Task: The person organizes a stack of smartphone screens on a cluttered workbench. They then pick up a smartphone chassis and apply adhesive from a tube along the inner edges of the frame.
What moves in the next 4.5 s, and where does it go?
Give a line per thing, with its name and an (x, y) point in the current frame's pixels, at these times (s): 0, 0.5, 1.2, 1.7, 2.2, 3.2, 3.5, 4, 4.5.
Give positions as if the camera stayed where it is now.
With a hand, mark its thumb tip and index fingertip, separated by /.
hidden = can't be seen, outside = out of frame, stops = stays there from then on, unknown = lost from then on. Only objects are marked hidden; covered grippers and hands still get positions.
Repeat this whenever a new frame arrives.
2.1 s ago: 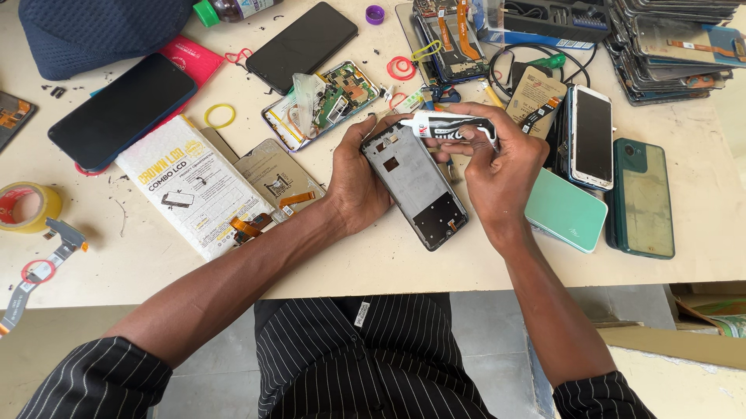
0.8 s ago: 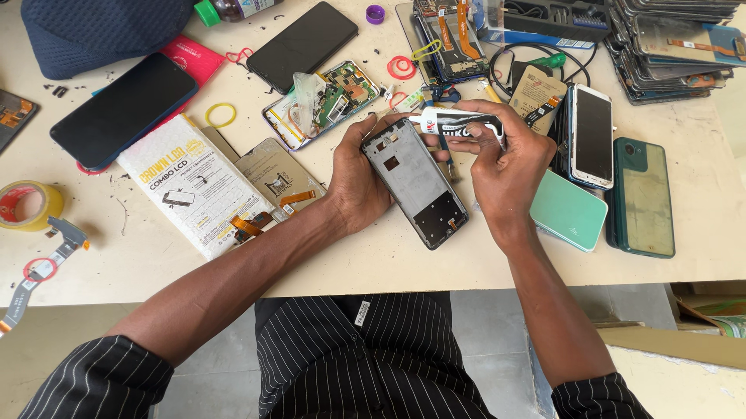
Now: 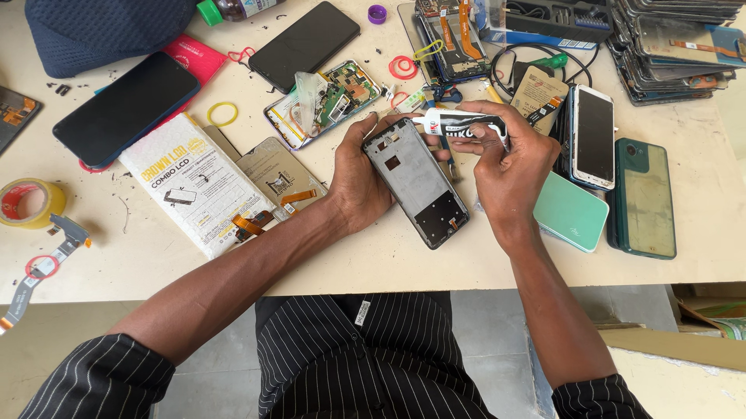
grey and black phone chassis: (416, 183) (415, 170) (436, 145) (403, 132) (407, 139) stops
black and white adhesive tube: (462, 125) (477, 117) (486, 62) (463, 92) (410, 137) (413, 142) stops
left hand: (371, 114)/(416, 120) (356, 109)/(404, 108) (344, 87)/(411, 106) (370, 99)/(403, 72) (352, 92)/(408, 87) (345, 92)/(409, 91) (344, 93)/(409, 90) (344, 94)/(407, 90) (340, 94)/(405, 83)
right hand: (489, 141)/(468, 104) (490, 120)/(482, 98) (504, 68)/(496, 37) (481, 86)/(469, 70) (428, 131)/(412, 118) (429, 132)/(415, 120) stops

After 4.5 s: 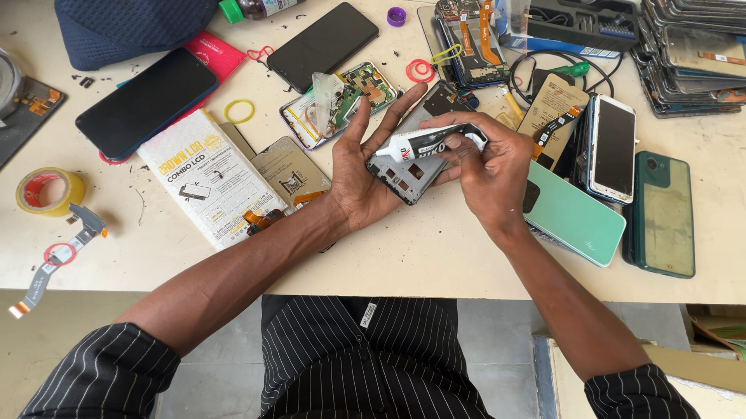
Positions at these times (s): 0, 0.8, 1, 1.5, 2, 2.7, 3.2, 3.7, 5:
black and white adhesive tube: (431, 142) (435, 140) (435, 142) (438, 140) (439, 138) (438, 141) (442, 138) (444, 137) (450, 132)
right hand: (451, 136)/(433, 120) (453, 137)/(436, 120) (452, 136)/(437, 121) (456, 136)/(439, 121) (456, 133)/(440, 119) (457, 134)/(441, 119) (461, 132)/(444, 116) (467, 135)/(448, 114) (475, 128)/(454, 109)

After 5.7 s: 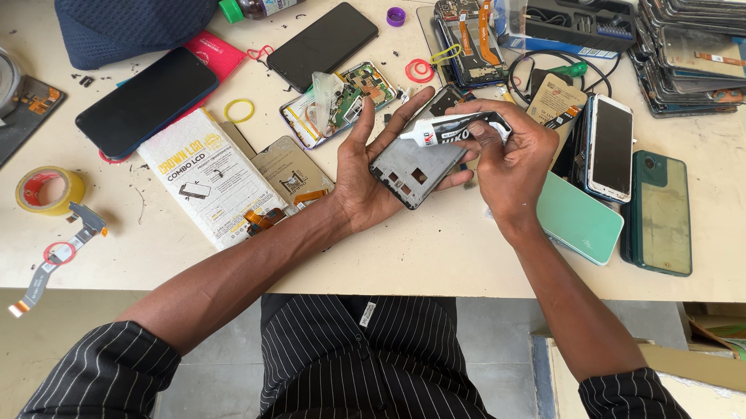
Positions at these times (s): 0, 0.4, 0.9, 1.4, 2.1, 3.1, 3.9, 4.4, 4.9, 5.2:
black and white adhesive tube: (457, 129) (459, 126) (465, 125) (467, 122) (468, 121) (475, 115) (478, 114) (481, 114) (484, 112) (487, 108)
right hand: (485, 131)/(463, 104) (488, 128)/(464, 102) (487, 122)/(468, 101) (488, 120)/(469, 101) (489, 118)/(470, 99) (496, 114)/(476, 94) (497, 112)/(481, 92) (502, 110)/(487, 91) stops

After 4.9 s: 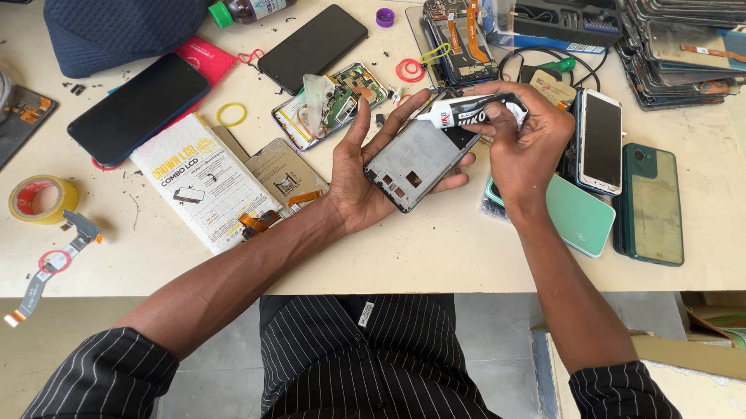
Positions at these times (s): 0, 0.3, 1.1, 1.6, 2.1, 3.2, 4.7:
black and white adhesive tube: (473, 112) (476, 109) (482, 107) (481, 109) (483, 107) (492, 100) (499, 97)
right hand: (492, 109)/(475, 90) (496, 107)/(479, 88) (499, 104)/(485, 87) (501, 105)/(486, 86) (502, 101)/(486, 85) (509, 97)/(497, 82) (519, 94)/(507, 77)

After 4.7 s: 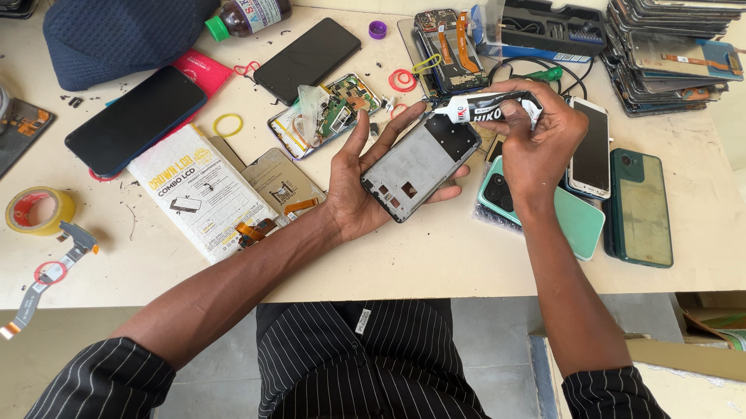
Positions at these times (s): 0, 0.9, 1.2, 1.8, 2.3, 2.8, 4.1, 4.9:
black and white adhesive tube: (488, 108) (491, 107) (493, 106) (494, 105) (497, 104) (502, 101) stops
right hand: (507, 106)/(495, 90) (508, 102)/(497, 86) (513, 104)/(499, 86) (511, 103)/(499, 87) (517, 101)/(505, 84) (523, 102)/(509, 82) stops

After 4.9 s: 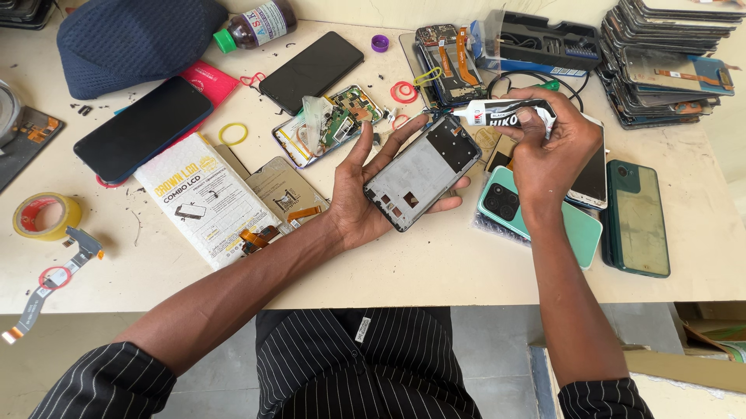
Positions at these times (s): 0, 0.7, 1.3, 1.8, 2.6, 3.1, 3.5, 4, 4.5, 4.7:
grey and black phone chassis: (422, 172) (418, 158) (406, 200) (417, 202) (423, 194) stops
black and white adhesive tube: (506, 113) (524, 102) (470, 124) (433, 147) (434, 146) (439, 144) (435, 146) (437, 144) stops
left hand: (360, 117)/(427, 113) (373, 127)/(422, 114) (356, 127)/(408, 122) (361, 131)/(418, 135) stops
right hand: (525, 116)/(511, 96) (531, 101)/(527, 85) (474, 122)/(467, 106) (443, 146)/(433, 127) (446, 144)/(433, 126) (450, 142)/(438, 124) (450, 141)/(437, 124) (453, 140)/(440, 122) stops

